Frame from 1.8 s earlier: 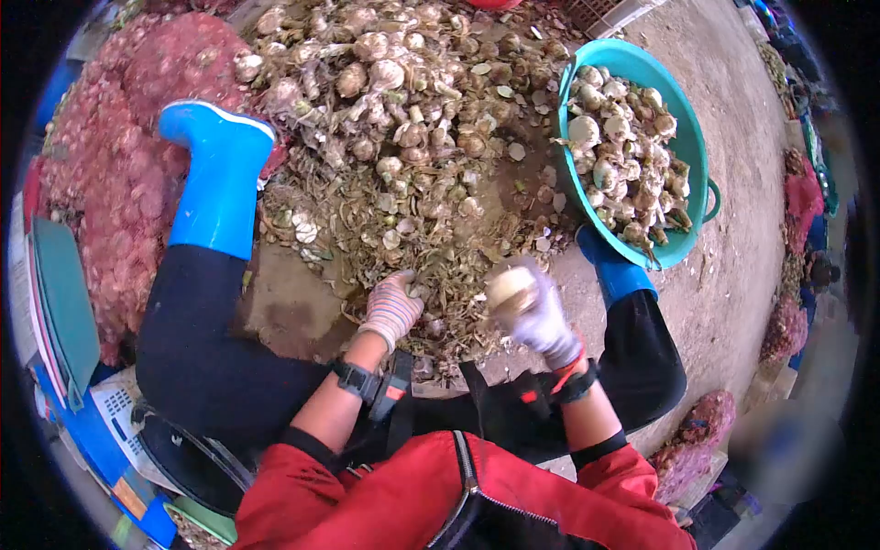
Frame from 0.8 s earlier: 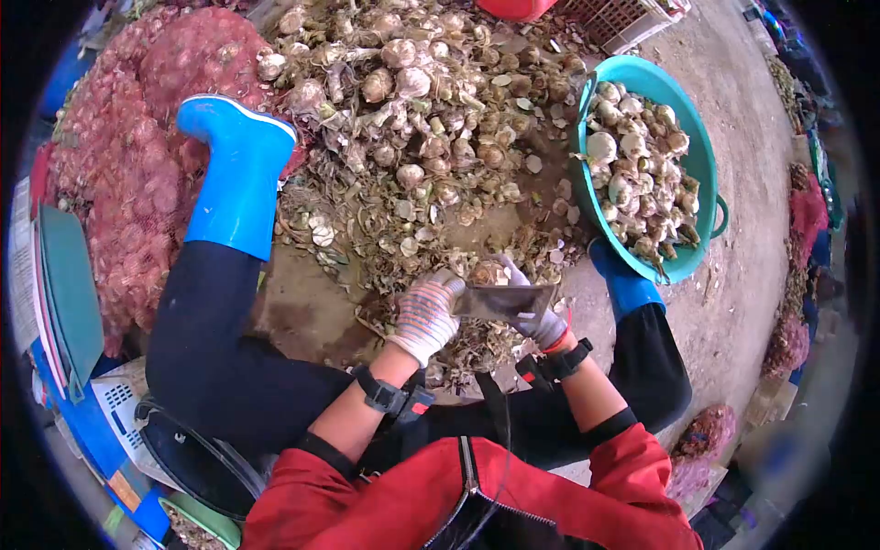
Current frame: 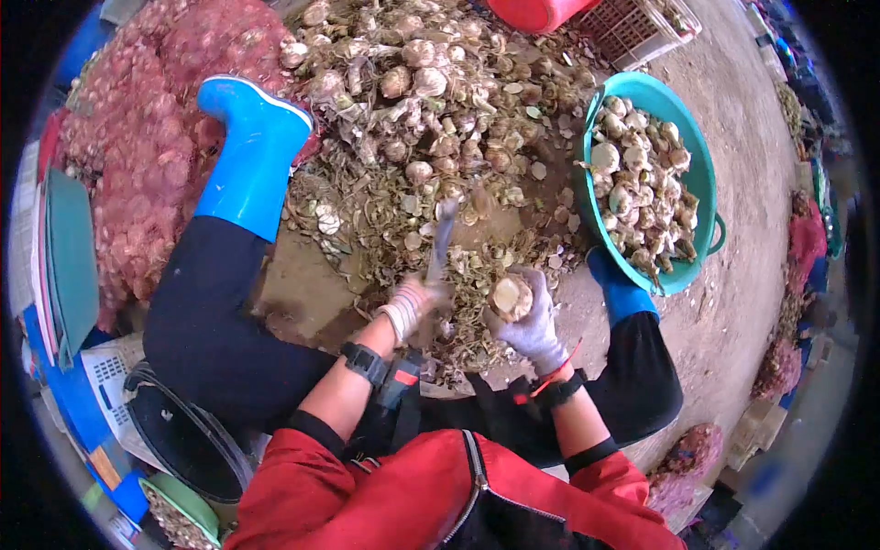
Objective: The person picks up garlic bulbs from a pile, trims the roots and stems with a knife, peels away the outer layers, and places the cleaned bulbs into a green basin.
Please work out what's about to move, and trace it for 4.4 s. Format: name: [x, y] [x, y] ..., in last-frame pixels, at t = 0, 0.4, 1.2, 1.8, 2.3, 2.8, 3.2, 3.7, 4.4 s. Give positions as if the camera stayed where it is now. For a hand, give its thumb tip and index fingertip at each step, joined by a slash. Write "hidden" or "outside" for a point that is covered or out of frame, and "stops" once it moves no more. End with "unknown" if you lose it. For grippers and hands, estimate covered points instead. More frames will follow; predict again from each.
cleaver knife: [441, 247] [498, 284] [419, 226] [438, 237] [507, 318] [440, 245] [374, 223] [491, 286] [450, 236]
garlic bulb: hidden hidden [467, 240] [483, 280] [499, 290] [623, 238] hidden hidden hidden
garlic bulb: [418, 172] [418, 172] [418, 172] [418, 172] [418, 172] [418, 172] [416, 178] [475, 253] [487, 290]
left hand: [426, 299]/[428, 292] [465, 308]/[464, 279] [437, 272]/[431, 262] [466, 300]/[466, 283] [462, 323]/[466, 296] [431, 283]/[425, 279] [409, 262]/[405, 260] [451, 290]/[452, 270] [465, 300]/[469, 284]
right hand: [488, 316]/[510, 274] [498, 295]/[491, 281] [454, 250]/[471, 229] [496, 311]/[495, 260] [496, 324]/[503, 273] [598, 248]/[627, 226] [413, 207]/[429, 173] [474, 288]/[479, 238] [484, 299]/[513, 249]

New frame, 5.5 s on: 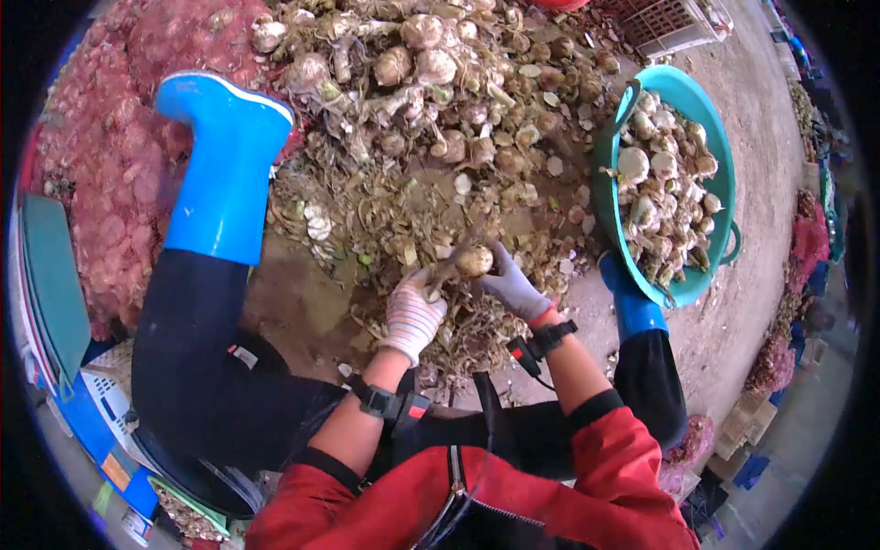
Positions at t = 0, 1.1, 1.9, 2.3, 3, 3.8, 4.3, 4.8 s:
cleaver knife: [454, 261] [499, 333] [443, 293] [450, 263] [510, 332] [454, 268] [465, 263] [425, 237]
garlic bulb: [473, 260] [505, 326] [589, 307] hidden hidden hidden hidden hidden
garlic bulb: [509, 161] [509, 161] [509, 161] [511, 159] [512, 312] [497, 337] [651, 240] hidden
garlic bulb: [481, 151] [481, 151] [481, 151] [481, 151] [481, 151] [481, 151] [481, 151] [463, 223]
left hand: [441, 291]/[431, 279] [455, 343]/[458, 316] [437, 314]/[429, 296] [456, 309]/[450, 298] [469, 337]/[468, 307] [471, 338]/[476, 324] [452, 312]/[445, 301] [434, 285]/[429, 275]
right hand: [479, 280]/[486, 241] [492, 363]/[509, 312] [576, 319]/[581, 307] [493, 169]/[529, 152] [506, 353]/[514, 287] [495, 353]/[518, 296] [628, 251]/[642, 221] [463, 245]/[465, 209]

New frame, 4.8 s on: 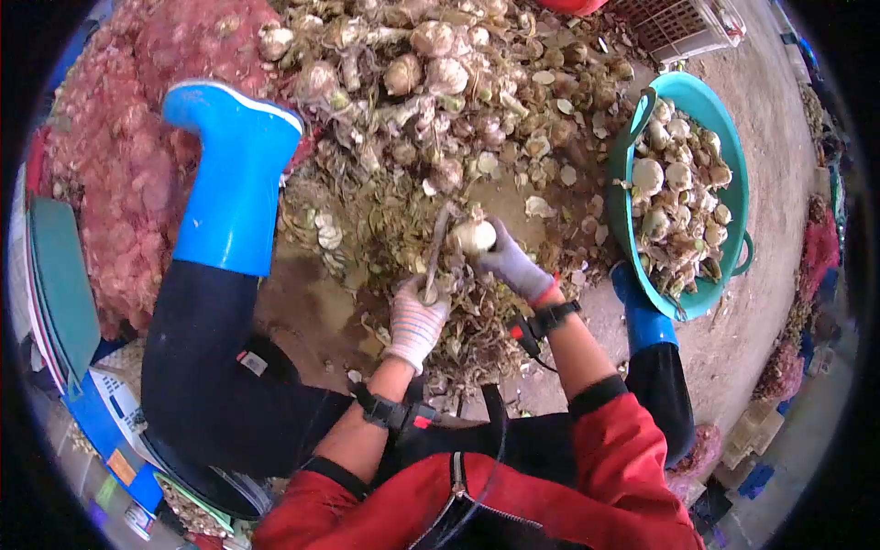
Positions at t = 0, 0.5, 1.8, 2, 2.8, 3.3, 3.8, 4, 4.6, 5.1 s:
cleaver knife: [436, 250] [526, 365] [396, 251] [412, 241] [520, 352] [455, 303] [484, 287] [395, 135] [393, 126] [516, 280]
garlic bulb: [474, 235] [524, 342] hidden hidden hidden hidden hidden hidden hidden hidden
garlic bulb: [445, 175] [445, 175] [449, 165] [454, 237] [528, 348] [528, 380] hidden hidden hidden hidden
left hand: [444, 299]/[439, 288] [476, 375]/[481, 344] [423, 298]/[425, 293] [435, 291]/[433, 283] [494, 374]/[497, 346] [433, 330]/[432, 313] [459, 304]/[444, 292] [406, 163]/[398, 147] [412, 175]/[395, 149] [480, 320]/[477, 298]
right hand: [474, 258]/[477, 221] [510, 382]/[516, 323] [435, 183]/[449, 161] [456, 227]/[451, 223] [519, 382]/[525, 323] [530, 375]/[540, 338] [623, 219]/[641, 187] [556, 125]/[570, 102] [454, 172]/[454, 143] [521, 333]/[511, 298]

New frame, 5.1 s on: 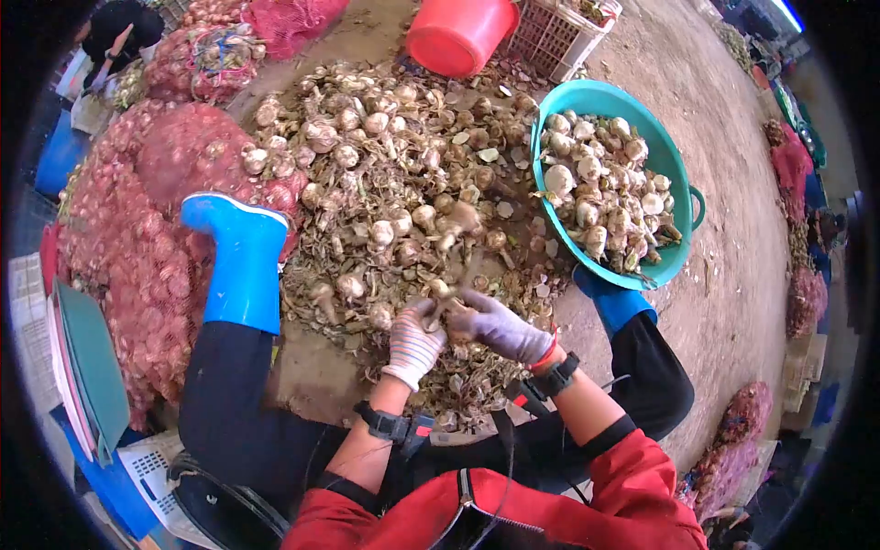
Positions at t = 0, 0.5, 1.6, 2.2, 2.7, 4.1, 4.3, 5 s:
cleaver knife: [457, 286] [425, 344] hidden [444, 286] [489, 353] [412, 284] [482, 318] [501, 356]
garlic bulb: [461, 322] [501, 353] [568, 293] hidden hidden hidden hidden hidden
garlic bulb: [381, 315] [381, 315] [381, 315] [477, 316] [493, 328] hidden hidden hidden
garlic bulb: [349, 287] [349, 287] [349, 287] [349, 287] [349, 287] [439, 317] [489, 327] [490, 325]
left hand: [437, 323]/[432, 308] [430, 354]/[425, 344] [408, 335]/[398, 318] [461, 334]/[454, 319] [448, 363]/[453, 336] [436, 324]/[427, 310] [462, 343]/[454, 322] [462, 363]/[460, 340]
right hand: [461, 315]/[453, 298] [489, 363]/[487, 343] [562, 308]/[547, 284] [487, 343]/[493, 293] [499, 372]/[499, 321] [480, 312]/[479, 301] [476, 332]/[479, 327] [491, 366]/[496, 308]

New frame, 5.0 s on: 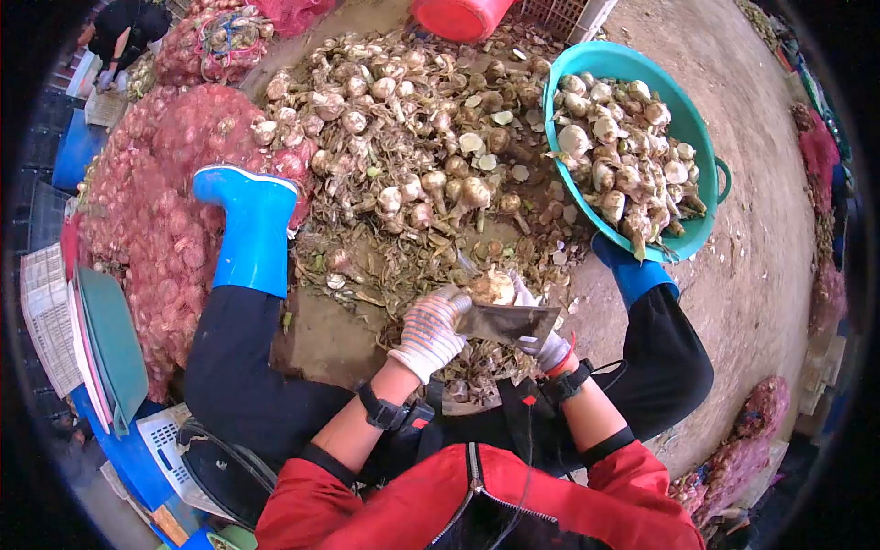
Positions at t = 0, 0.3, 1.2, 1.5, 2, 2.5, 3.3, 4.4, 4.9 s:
cleaver knife: [503, 322] [470, 306] [423, 254] [440, 269] [405, 254] [495, 325] [478, 275] [511, 313] [458, 248]
garlic bulb: [338, 260] [338, 260] [456, 270] [458, 279] [440, 286] [481, 293] [489, 294] hidden hidden
garlic bulb: [389, 199] [389, 199] [389, 199] [389, 199] [389, 199] [389, 199] [389, 199] [495, 281] [511, 263]
left hand: [462, 328]/[461, 304] [441, 315]/[439, 297] [432, 282]/[424, 274] [450, 307]/[442, 304] [430, 303]/[430, 289] [449, 329]/[447, 302] [451, 305]/[454, 287] [468, 317]/[467, 288] [464, 301]/[456, 290]
right hand: [492, 332]/[502, 272] [488, 328]/[493, 281] [482, 286]/[492, 275] [463, 285]/[470, 273] [450, 288]/[443, 285] [477, 328]/[484, 266] [491, 291]/[489, 271] [486, 306]/[495, 266] [516, 252]/[512, 244]

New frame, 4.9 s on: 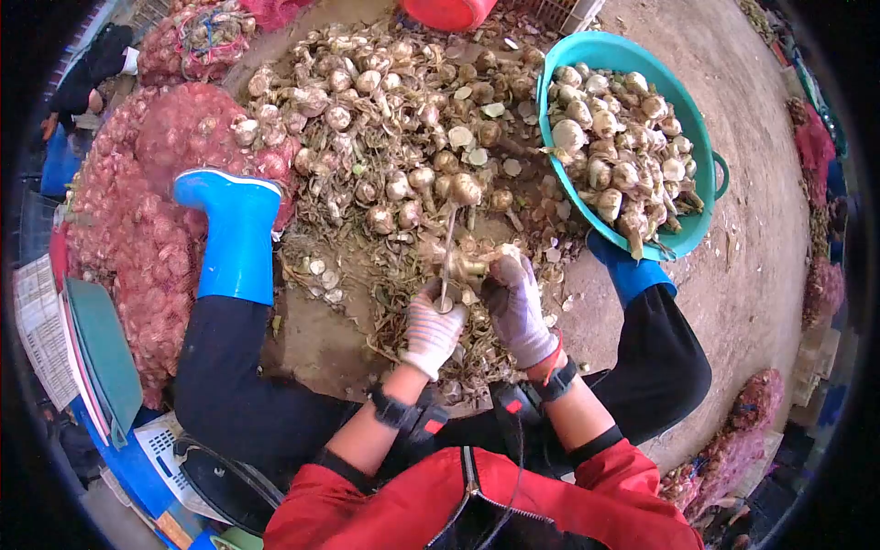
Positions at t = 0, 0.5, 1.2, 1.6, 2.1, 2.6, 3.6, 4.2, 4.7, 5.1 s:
cleaver knife: [448, 252] [397, 204] [448, 281] [403, 249] [494, 320] [488, 304] [478, 276] [450, 238] [459, 241] [502, 305]
garlic bulb: [381, 219] [416, 247] [467, 288] [450, 295] [487, 285] [589, 191] hidden hidden hidden hidden
garlic bulb: [410, 214] [410, 214] [410, 214] [410, 214] [410, 214] [438, 236] [503, 286] [526, 262] hidden hidden
garlic bulb: hidden hidden [397, 190] [397, 190] [397, 190] [397, 190] [397, 190] [397, 190] [470, 234] [490, 271]
left hand: [455, 307]/[447, 295] [398, 228]/[382, 218] [458, 296]/[445, 282] [441, 302]/[446, 288] [456, 320]/[455, 296] [426, 238]/[415, 219] [439, 296]/[441, 277] [421, 263]/[419, 244] [445, 258]/[444, 236] [466, 306]/[465, 283]
right hand: [510, 259]/[505, 249] [513, 237]/[509, 223] [465, 284]/[464, 275] [466, 319]/[465, 278] [481, 329]/[487, 274] [616, 223]/[588, 198] [491, 309]/[500, 264] [542, 246]/[527, 235] [490, 251]/[497, 232] [486, 308]/[500, 252]

